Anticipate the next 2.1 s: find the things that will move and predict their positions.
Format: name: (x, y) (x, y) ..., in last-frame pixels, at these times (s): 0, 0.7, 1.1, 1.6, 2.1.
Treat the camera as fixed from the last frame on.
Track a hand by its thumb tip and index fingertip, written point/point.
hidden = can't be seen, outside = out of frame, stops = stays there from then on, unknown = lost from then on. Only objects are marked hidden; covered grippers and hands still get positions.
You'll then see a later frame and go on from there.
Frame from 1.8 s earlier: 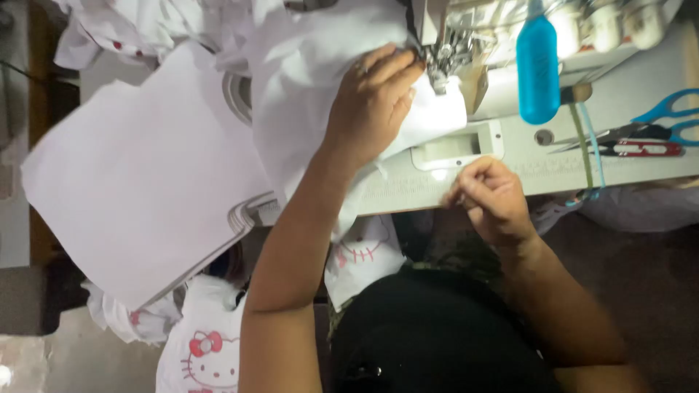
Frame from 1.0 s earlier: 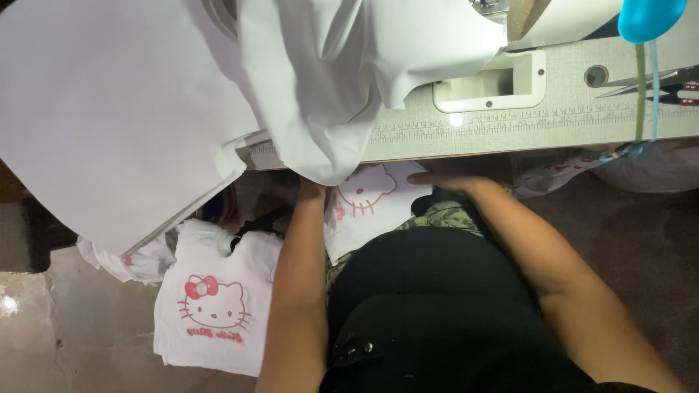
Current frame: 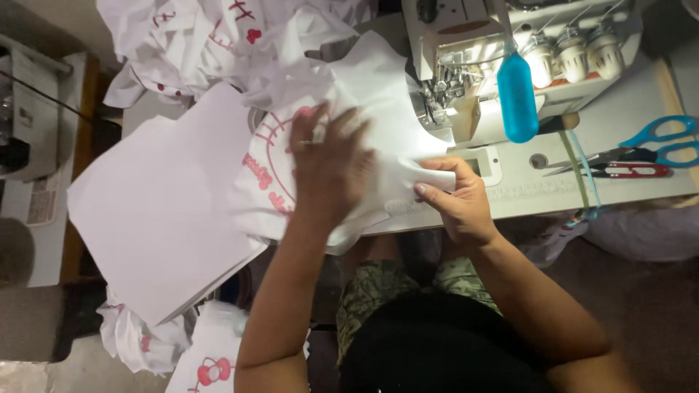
plain white fabric panel: (366, 82) (366, 82) (382, 83) (381, 92) (377, 85)
Hello Kitty printed fabric panel: (300, 158) (310, 160) (321, 166) (319, 171) (317, 164)
left hand: (373, 150)/(370, 121) (416, 149)/(406, 137) (428, 183)/(424, 182) (445, 183)/(437, 179) (439, 155)/(425, 145)
right hand: (418, 186)/(430, 162) (435, 154)/(457, 137) (449, 159)/(457, 159) (444, 178)/(448, 179) (440, 183)/(448, 161)

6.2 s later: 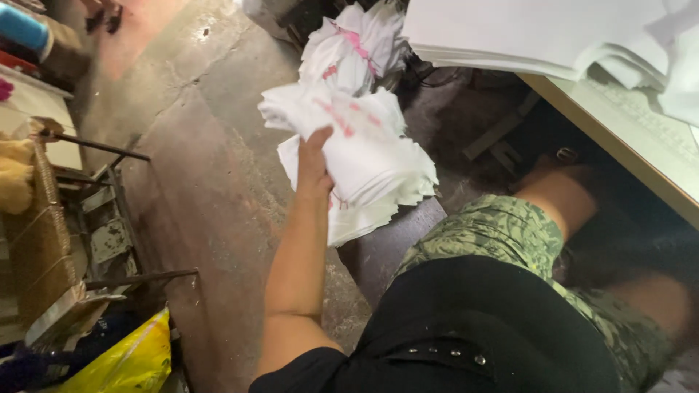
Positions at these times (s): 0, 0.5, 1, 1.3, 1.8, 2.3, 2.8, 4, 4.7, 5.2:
stack of Hello Kitty printed panels: (355, 142) (548, 196) (539, 223) (557, 230) (562, 221) (553, 222) (555, 239) (562, 242) (555, 246) (588, 251)
Hello Kitty printed fabric panel: hidden hidden hidden hidden hidden hidden hidden (542, 215) (529, 220) (575, 224)
left hand: (334, 126)/(320, 114) (518, 146)/(528, 148) (518, 184)/(529, 172) (522, 189)/(540, 174) (569, 258)/(613, 259) (550, 287)/(569, 298) (613, 274)/(631, 269) (670, 251)/(647, 249) (661, 250)/(644, 245) outside/(681, 274)

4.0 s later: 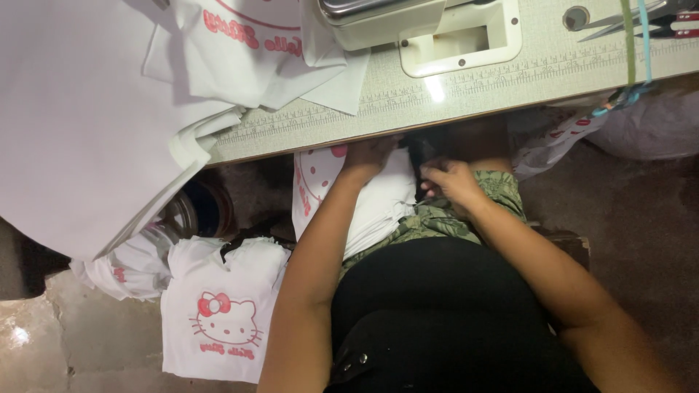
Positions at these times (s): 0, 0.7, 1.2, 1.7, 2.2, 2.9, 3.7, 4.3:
plain white fabric panel: (341, 90) (341, 90) (341, 90) outside outside outside stops
Hello Kitty printed fabric panel: (257, 33) (257, 33) (257, 33) (257, 33) outside outside stops
stack of Hello Kitty printed panels: (360, 202) (363, 207) (365, 211) (355, 210) (341, 191) stops
Hello Kitty printed fabric panel: (344, 180) (348, 185) (355, 177) (284, 198) (239, 232) (172, 284) (109, 175) hidden
plain white fabric panel: (87, 120) (87, 120) (87, 120) (87, 120) (87, 120) (87, 120) (51, 89) (110, 65)
left hand: (405, 134)/(401, 138) (402, 136)/(399, 135) (416, 149)/(421, 145) (208, 206)/(224, 210) outside outside (200, 71)/(199, 59) (93, 67)/(71, 11)
right hand: (421, 170)/(422, 168) (428, 170)/(426, 165) (441, 174)/(440, 174) (395, 201)/(387, 183) (494, 26)/(485, 11) (373, 114)/(362, 107) (220, 28)/(205, 16) (214, 72)/(206, 28)

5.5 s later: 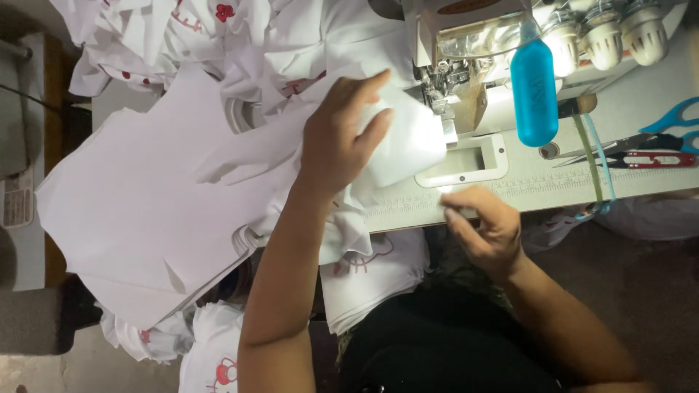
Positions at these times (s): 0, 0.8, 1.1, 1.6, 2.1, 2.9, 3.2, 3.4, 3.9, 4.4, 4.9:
Hello Kitty printed fabric panel: hidden (351, 278) (312, 214) (298, 202) (295, 211) (292, 216) (295, 212) (298, 208) (314, 193) (346, 152) (332, 138)
plain white fabric panel: (317, 147) (319, 154) (319, 154) (329, 126) (318, 135) (300, 143) (306, 137) (300, 135) (316, 124) (369, 74) (368, 71)
heap of sewn white printed garments: (186, 33) (186, 33) (186, 33) (186, 33) (186, 33) (186, 33) (186, 33) (186, 33) (186, 33) (186, 33) (185, 2)
left hand: (382, 117)/(388, 82) (284, 282)/(293, 254) (392, 179)/(387, 138) (426, 185)/(428, 184) (422, 204)/(428, 202) (426, 169)/(417, 161) (431, 143)/(423, 135) (427, 138)/(410, 97) (420, 103)/(409, 63) (360, 24)/outside (297, 57)/(266, 2)
right hand: (445, 211)/(441, 196) (438, 252)/(443, 243) (412, 181)/(416, 179) (422, 148)/(451, 121) (429, 189)/(435, 180) (429, 199)/(420, 203) (424, 181)/(435, 177) (440, 182)/(429, 178) (457, 165)/(449, 159) (460, 145)/(450, 135) (297, 217)/(299, 195)

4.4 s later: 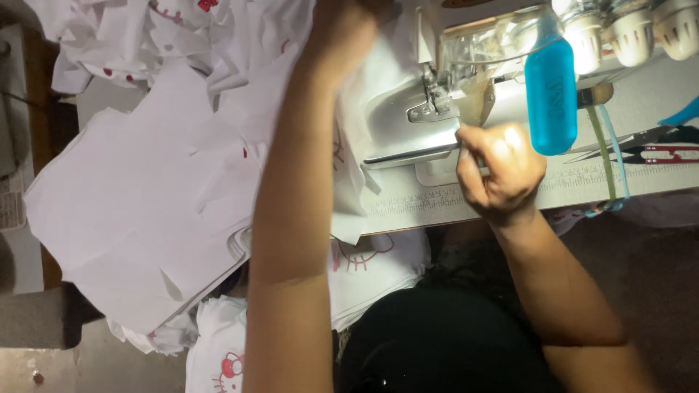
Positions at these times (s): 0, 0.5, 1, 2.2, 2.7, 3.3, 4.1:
Hello Kitty printed fabric panel: (344, 153) (330, 136) (263, 115) (305, 83) (305, 83) (305, 83) hidden
plain white fabric panel: (366, 71) (366, 65) (320, 21) (342, 47) (342, 47) hidden hidden
heap of sewn white printed garments: (164, 31) outside outside (160, 31) stops
plain white fabric panel: (137, 202) (137, 202) (137, 202) (153, 199) (171, 203) (411, 267) (326, 89)
left hand: (356, 15)/outside (290, 51)/outside outside (255, 162)/(251, 158) (95, 227)/(100, 220) (373, 314)/(383, 240) (404, 100)/(409, 72)
right hand: (464, 149)/(453, 138) (294, 224)/(296, 199) (299, 164)/(301, 122) (301, 175)/(284, 133) (331, 213)/(317, 198) (434, 256)/(411, 218) (488, 170)/(474, 169)

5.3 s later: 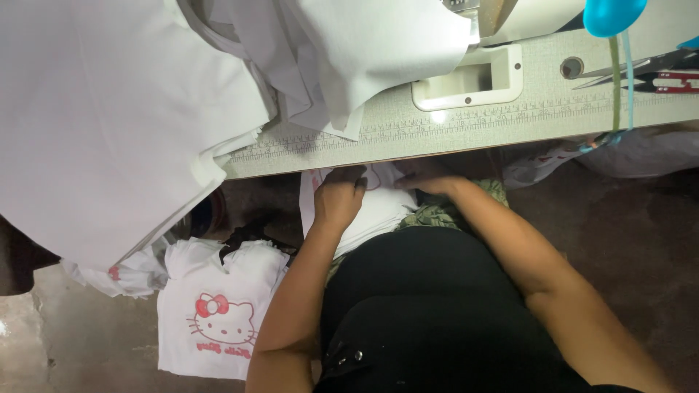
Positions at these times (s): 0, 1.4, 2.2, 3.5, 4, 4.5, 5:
plain white fabric panel: (355, 49) (355, 49) outside outside outside outside outside
Hello Kitty printed fabric panel: (366, 188) (277, 110) (300, 130) (302, 127) (295, 121) (331, 91) outside
left hand: (364, 181)/(360, 172) outside (489, 83)/(493, 78) (447, 13)/outside outside outside (226, 95)/(210, 80)
right hand: (396, 184)/(399, 177) (488, 65)/(492, 47) (481, 73)/(487, 71) (453, 99)/(457, 91) (470, 65)/(463, 52) (459, 77)/(456, 71) (259, 19)/outside

